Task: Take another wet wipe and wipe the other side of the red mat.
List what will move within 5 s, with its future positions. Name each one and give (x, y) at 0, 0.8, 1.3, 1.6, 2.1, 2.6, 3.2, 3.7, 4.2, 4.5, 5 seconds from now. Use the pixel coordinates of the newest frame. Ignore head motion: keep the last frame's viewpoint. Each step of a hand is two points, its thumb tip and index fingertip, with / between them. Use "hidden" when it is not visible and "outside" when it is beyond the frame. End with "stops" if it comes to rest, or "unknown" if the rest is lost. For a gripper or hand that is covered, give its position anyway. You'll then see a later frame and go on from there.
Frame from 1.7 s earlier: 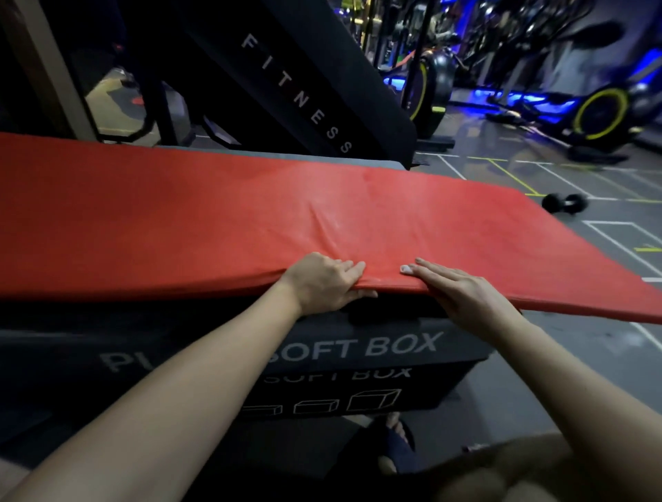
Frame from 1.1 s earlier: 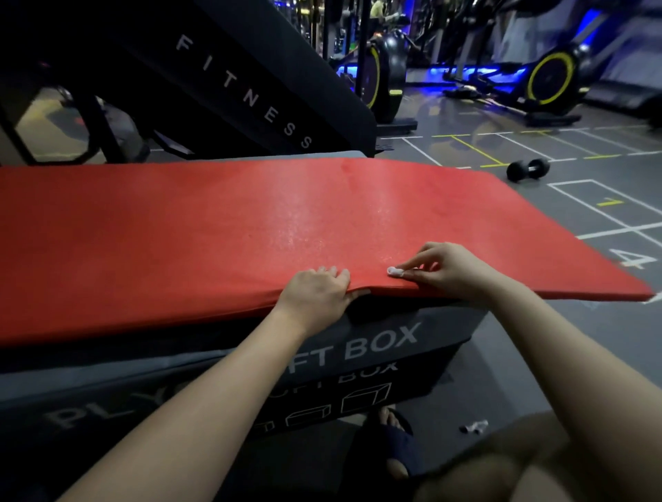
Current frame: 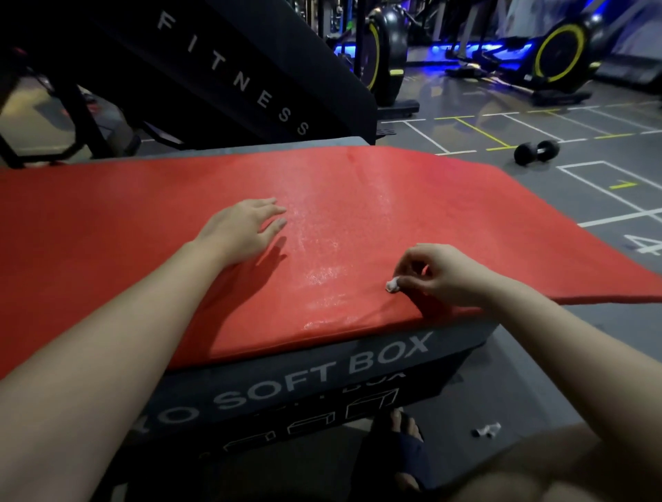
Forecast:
crumpled white wet wipe: (393, 285) (357, 223) (356, 213) (352, 203) (343, 180) (336, 164) (332, 154) (323, 151) (319, 156) (317, 163) (316, 175)
left hand: (282, 222)/(284, 208) (265, 228)/(261, 209) (271, 204)/(264, 193) (267, 204)/(260, 187) (266, 201)/(259, 184) stops
right hand: (390, 284)/(396, 279) (354, 226)/(363, 223) (351, 213)/(361, 214) (348, 205)/(358, 204) (342, 181)/(348, 179) (333, 163)/(342, 165) (327, 154)/(337, 156) (321, 152)/(329, 156) (317, 156)/(324, 162) (314, 163)/(323, 169) (314, 173)/(324, 178)

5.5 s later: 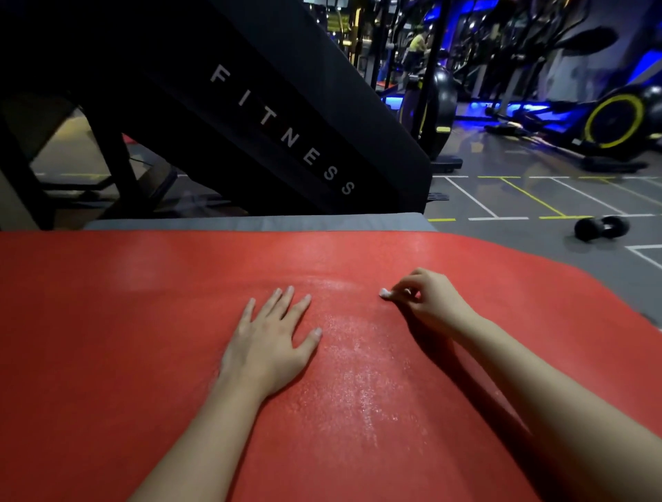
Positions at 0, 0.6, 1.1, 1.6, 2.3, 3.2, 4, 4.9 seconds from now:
crumpled white wet wipe: (386, 294) (387, 305) (399, 331) (410, 374) outside outside (388, 477) (388, 417)
left hand: (317, 326)/(308, 289) (318, 327)/(307, 291) (317, 328)/(306, 293) (317, 330)/(305, 296) (298, 415)/(286, 367) (291, 427)/(279, 378) (289, 424)/(278, 377) (285, 346)/(277, 308)
right hand: (385, 294)/(394, 296) (385, 307)/(392, 307) (396, 331)/(404, 329) (404, 376)/(415, 373) outside outside (391, 476)/(391, 463) (397, 423)/(392, 406)

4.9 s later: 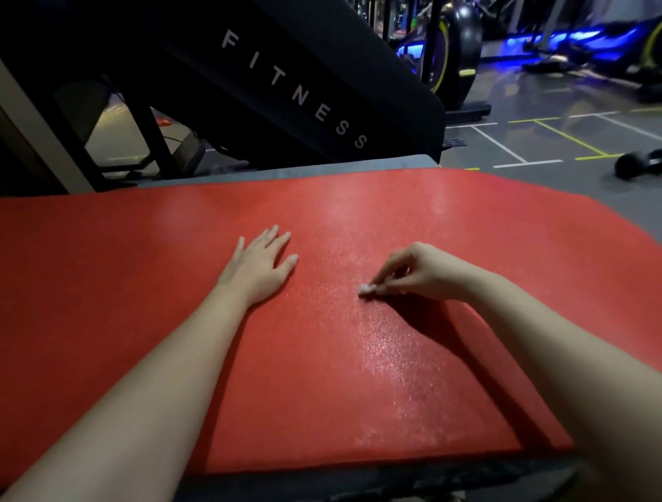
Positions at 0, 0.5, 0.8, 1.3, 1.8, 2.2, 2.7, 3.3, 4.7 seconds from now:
crumpled white wet wipe: (367, 290) (349, 263) (356, 224) (351, 210) (349, 182) (333, 180) (331, 213) (338, 228) (341, 381)
left hand: (294, 256)/(288, 230) (293, 253)/(291, 228) (293, 252)/(291, 226) (291, 250)/(291, 223) (293, 249)/(292, 223) (293, 249)/(291, 224) (292, 250)/(291, 224) (295, 251)/(291, 225) (236, 330)/(232, 304)
right hand: (372, 290)/(372, 285) (349, 266)/(351, 266) (353, 224)/(361, 226) (355, 215)/(353, 211) (347, 184)/(351, 182) (333, 182)/(337, 181) (333, 215)/(335, 214) (342, 229)/(342, 226) (350, 387)/(343, 383)

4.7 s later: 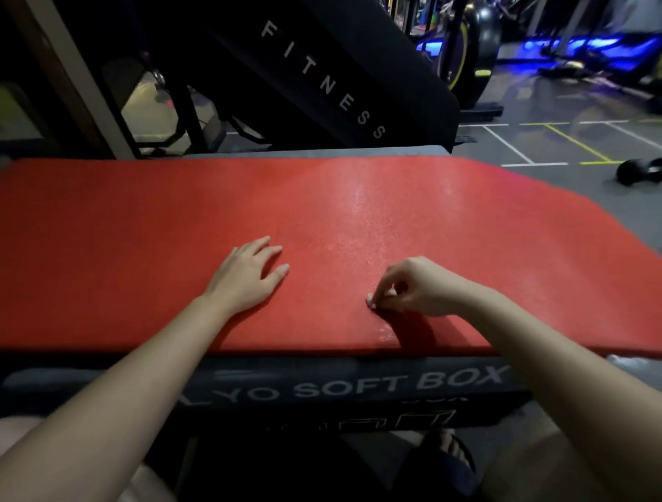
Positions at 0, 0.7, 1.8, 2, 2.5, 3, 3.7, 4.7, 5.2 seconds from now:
crumpled white wet wipe: (371, 301) (359, 335) (346, 244) (339, 263) (340, 224) (337, 193) (336, 176) (335, 156) (326, 166)
left hand: (288, 265)/(279, 250) (285, 268)/(277, 248) (293, 236)/(282, 233) (288, 218)/(281, 208) (289, 220)/(281, 204) stops
right hand: (378, 305)/(372, 303) (369, 342)/(361, 336) (343, 245)/(347, 243) (343, 265)/(341, 262) (342, 222)/(340, 220) (335, 195)/(338, 191) (336, 177)/(339, 176) (333, 158)/(336, 158) (327, 166)/(330, 168)

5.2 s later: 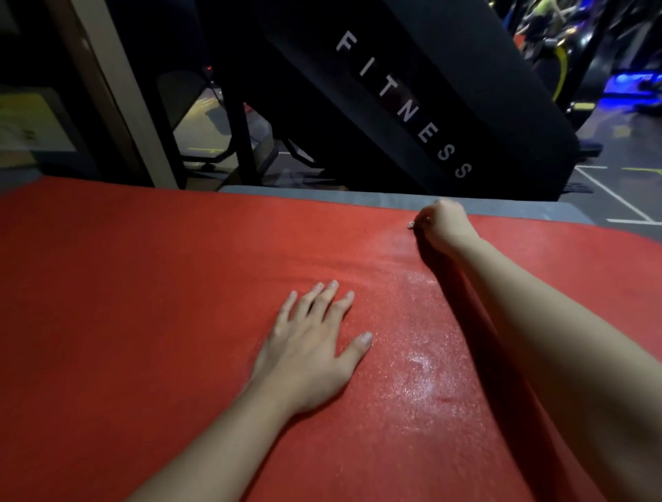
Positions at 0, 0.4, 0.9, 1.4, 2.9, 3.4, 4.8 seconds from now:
crumpled white wet wipe: (412, 225) (411, 241) (411, 287) (410, 307) outside outside (377, 475)
left hand: (368, 331)/(353, 286) (367, 334)/(351, 289) (366, 330)/(351, 287) (367, 330)/(350, 287) (342, 374)/(344, 332) (300, 399)/(299, 355) (301, 391)/(298, 338)
right hand: (414, 225)/(417, 228) (408, 244)/(416, 245) (411, 291)/(419, 290) (416, 311)/(415, 306) outside outside (384, 481)/(381, 463)

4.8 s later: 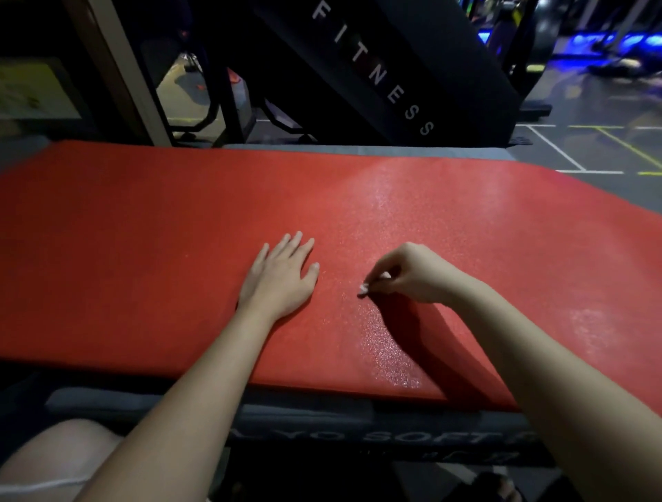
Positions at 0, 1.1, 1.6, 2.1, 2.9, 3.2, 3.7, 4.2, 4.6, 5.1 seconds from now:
crumpled white wet wipe: (364, 289) (362, 212) (359, 195) (361, 194) (354, 163) (366, 150) (344, 168) (344, 206) (340, 226) (355, 232)
left hand: (314, 262)/(308, 235) (300, 222)/(304, 202) stops
right hand: (368, 290)/(366, 284) (364, 206)/(369, 207) (363, 197)/(363, 195) (364, 195)/(366, 194) (352, 163)/(360, 166) (364, 151)/(372, 156) (344, 167)/(352, 171) (349, 206)/(351, 206) (344, 225)/(348, 225) (356, 233)/(360, 233)

